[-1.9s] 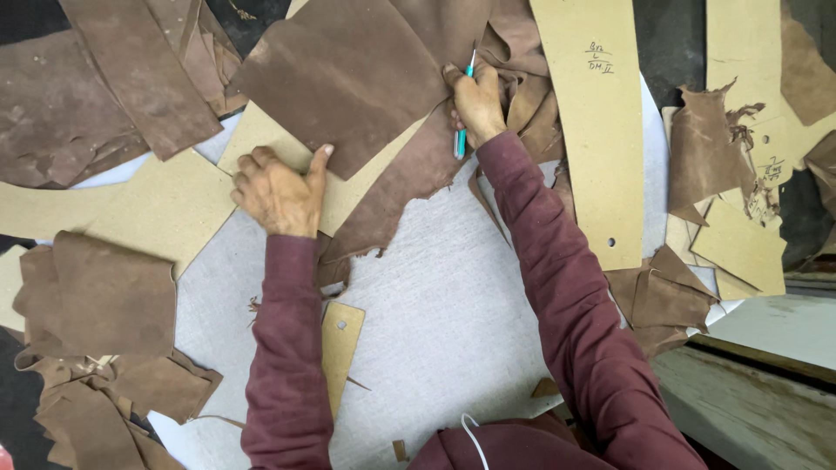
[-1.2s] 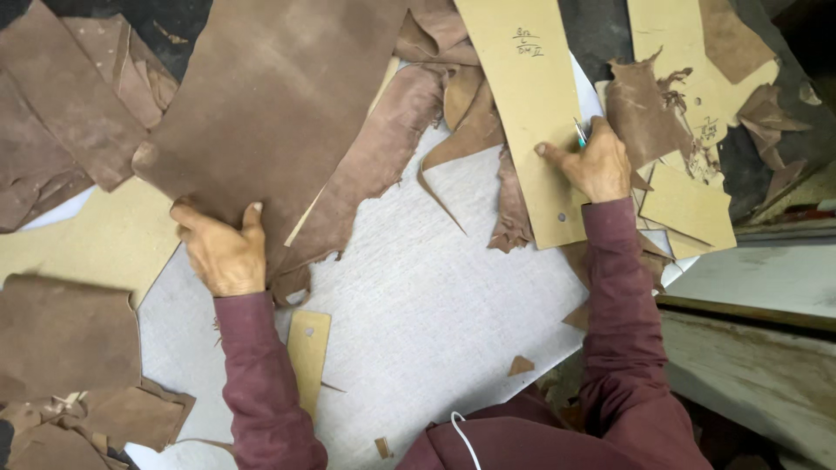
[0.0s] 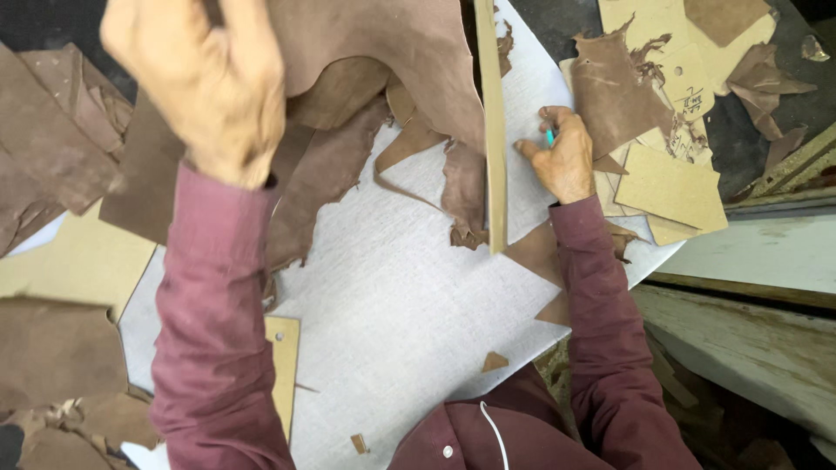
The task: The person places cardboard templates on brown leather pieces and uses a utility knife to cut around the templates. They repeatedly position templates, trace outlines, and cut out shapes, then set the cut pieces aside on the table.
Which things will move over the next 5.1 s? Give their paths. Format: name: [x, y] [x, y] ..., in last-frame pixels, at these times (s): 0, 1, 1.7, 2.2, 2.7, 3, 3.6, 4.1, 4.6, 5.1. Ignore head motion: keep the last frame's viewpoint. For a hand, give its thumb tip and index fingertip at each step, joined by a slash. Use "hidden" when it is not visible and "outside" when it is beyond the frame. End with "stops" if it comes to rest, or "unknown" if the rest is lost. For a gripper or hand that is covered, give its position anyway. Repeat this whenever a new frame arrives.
teal utility knife: [550, 134] [502, 390] [632, 370] [595, 154] [383, 272] [367, 302] [734, 117] [587, 73] [591, 81] [575, 55]
long curved cardboard template: [491, 104] [454, 254] stops
long tapered brown leather panel: hidden [311, 260] [319, 259] [358, 268] [380, 347] [382, 367] [546, 248] [438, 178] [437, 172] [440, 162]
triangular brown leather piece: [379, 46] [385, 346] [449, 354] [532, 223] [578, 145] stops
left hand: [250, 44]/[237, 63] [375, 355]/[357, 332] [352, 295]/[328, 275] [371, 336]/[372, 326] [354, 351]/[319, 330] [357, 355]/[311, 324] [357, 376]/[364, 362] [377, 322]/[375, 301] [387, 316]/[361, 295] [361, 296]/[330, 295]
right hand: [521, 143]/[546, 112] [489, 384]/[485, 358] [599, 350]/[596, 343] [594, 125]/[623, 122] [368, 288]/[382, 253] [365, 301]/[363, 289] [685, 94]/[700, 105] [563, 73]/[561, 48] [559, 65]/[580, 71] [544, 39]/[552, 40]

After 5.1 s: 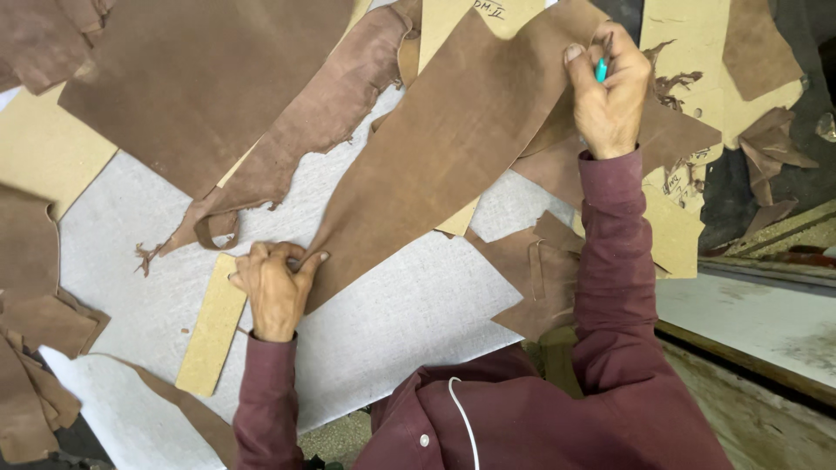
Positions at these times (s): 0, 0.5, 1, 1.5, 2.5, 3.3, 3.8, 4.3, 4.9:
teal utility knife: [601, 70] [525, 177] [615, 98] [329, 396] [389, 313] [369, 260] [360, 263] [394, 278] [364, 256]
long curved cardboard template: [477, 16] [477, 16] [534, 130] [346, 311] [246, 330] [195, 343] [159, 318] [202, 319] [206, 317]
long tapered brown leather panel: [438, 144] [323, 239] [311, 272] [212, 337] [371, 262] [245, 377] [241, 356] [177, 383] [149, 388]
left hand: [326, 259]/[294, 250] [201, 360]/[184, 341] [184, 367]/[174, 354] [148, 386]/[139, 372] [89, 397]/[71, 389] outside outside [24, 360]/[14, 350] [25, 379]/[15, 350]
right hand: [575, 45]/[583, 48] [488, 165]/[505, 151] [585, 97]/[589, 88] [303, 373]/[310, 393] [376, 324]/[379, 278] [358, 293]/[339, 223] [337, 281]/[352, 234] [369, 300]/[389, 293] [346, 289]/[368, 267]

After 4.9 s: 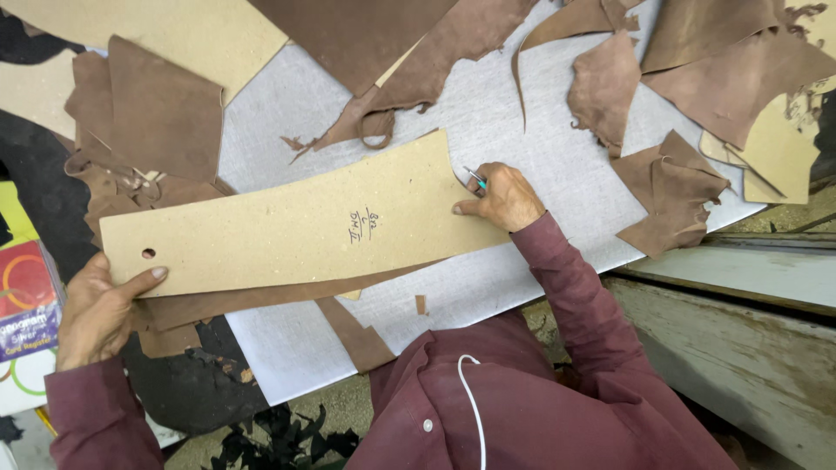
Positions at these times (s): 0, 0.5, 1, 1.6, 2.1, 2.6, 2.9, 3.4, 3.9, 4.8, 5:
teal utility knife: [478, 180] [486, 140] [639, 134] [529, 184] [607, 99] [606, 43] [584, 52] [530, 189] [555, 165] hidden hidden
long curved cardboard template: [327, 228] [373, 207] [340, 227] [409, 212] [421, 141] [438, 117] [438, 117] [236, 255] [212, 274] [255, 35] outside
long tapered brown leather panel: [268, 296] [345, 256] [294, 73] [377, 158] [409, 204] [419, 184] [417, 182] [416, 176] [394, 188] outside outside
left hand: [164, 270]/[151, 244] [110, 307]/[78, 271] unknown
right hand: [459, 212]/[479, 192] [476, 185]/[438, 113] [601, 105]/[596, 59] [512, 187]/[527, 153] [587, 101]/[589, 93] [568, 69]/[572, 66] [560, 61]/[581, 41] [507, 186]/[542, 161] [515, 169]/[531, 166] outside unknown

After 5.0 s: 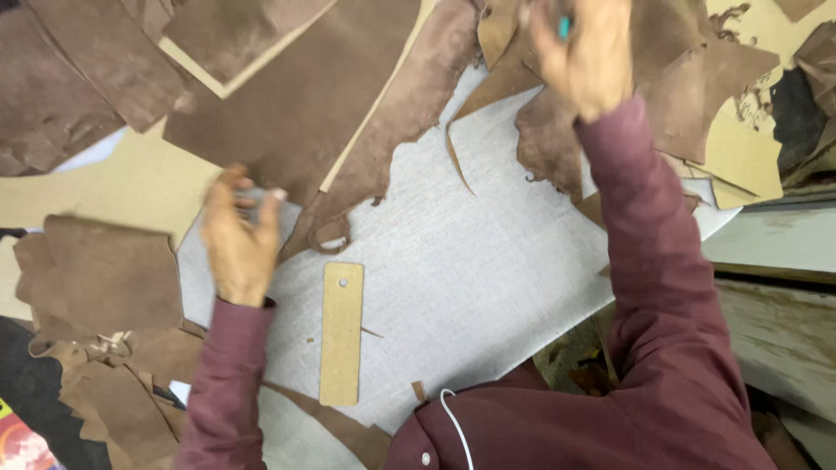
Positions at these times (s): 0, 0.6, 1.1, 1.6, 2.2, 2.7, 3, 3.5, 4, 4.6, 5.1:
teal utility knife: hidden [681, 64] [531, 126] [613, 157] [719, 196] [733, 242] [611, 292] [559, 301] [556, 302] [364, 264] [470, 258]
small rectangular cardboard template: [341, 333] [341, 333] [341, 333] [341, 333] [341, 333] [341, 333] [341, 333] [341, 333] [341, 333] [342, 343] [416, 311]
long ragged leather offcut: [405, 104] [421, 98] [462, 163] [500, 239] [491, 271] [505, 274] [496, 337] [525, 316] [513, 338] outside outside
small ragged leather scrap: [546, 144] [650, 90] [669, 108] hidden hidden hidden hidden hidden hidden hidden hidden
thin tapering leather scrap: [342, 428] [342, 428] [342, 428] [342, 428] [342, 428] [342, 428] [342, 428] [342, 428] [342, 428] [341, 449] outside
left hand: [275, 189]/[234, 165] [345, 200]/[343, 193] [271, 340]/[284, 334] [249, 396]/[254, 400] [350, 364]/[350, 372] [376, 386]/[357, 384] [372, 408]/[358, 405] [371, 398]/[364, 396] [350, 416]/[302, 422] [398, 432]/[363, 444] outside

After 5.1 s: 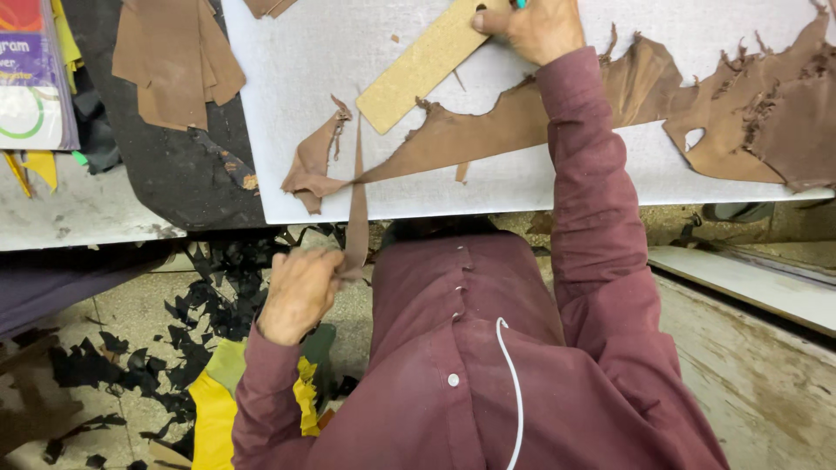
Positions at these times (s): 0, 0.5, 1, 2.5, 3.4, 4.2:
teal utility knife: [590, 75] [699, 136] [596, 138] [571, 159] [450, 125] [676, 93]
small rectangular cardboard template: [521, 75] [617, 89] [505, 129] [494, 132] stops
long ragged leather offcut: [634, 89] [634, 89] [653, 91] [621, 93] stops
thin tapering leather scrap: [355, 228] [398, 172] stops
left hand: [346, 274]/[346, 255] [482, 187]/[468, 180] [373, 173]/[355, 167] [431, 177]/[422, 152] [545, 228]/[507, 157] [534, 226]/[505, 148]

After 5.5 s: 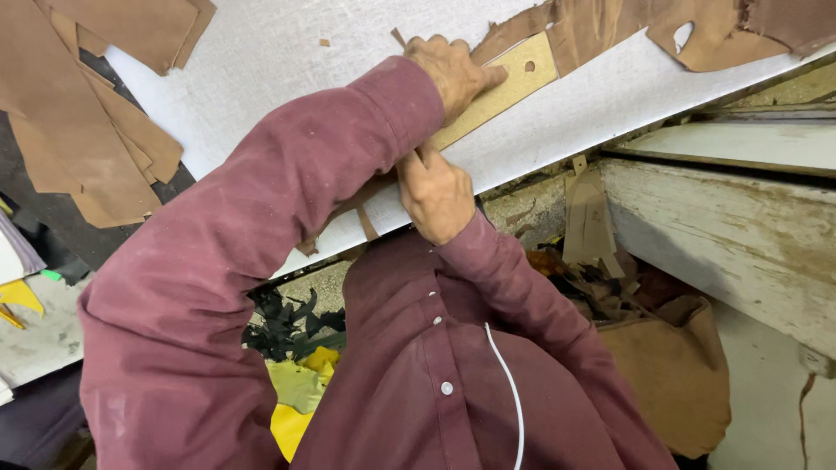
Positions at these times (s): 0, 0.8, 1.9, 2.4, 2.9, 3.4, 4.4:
teal utility knife: [419, 155] [571, 185] [636, 58] [645, 51] [636, 69] [720, 96] [574, 27]
small rectangular cardboard template: [494, 94] [462, 106] outside outside outside [738, 0] outside
long ragged leather offcut: [588, 29] [588, 29] [588, 29] [588, 29] [588, 29] [586, 10] [509, 58]
rectangular leather strip: hidden hidden [481, 77] [243, 156] [79, 116] hidden hidden
twisted leather end scrap: hidden hidden [301, 204] [301, 204] [331, 182] hidden hidden
left hand: [455, 95]/[506, 74] [465, 163]/[489, 124] [441, 115]/[390, 96] [225, 180]/[208, 139] [349, 224]/[315, 202] [533, 54]/[505, 5] [491, 34]/outside
right hand: [409, 169]/[404, 151] [542, 174]/[568, 139] [602, 45]/[616, 31] [613, 35]/[626, 24] [610, 48]/[628, 25] [707, 67]/[715, 45] [578, 53]/[589, 25]

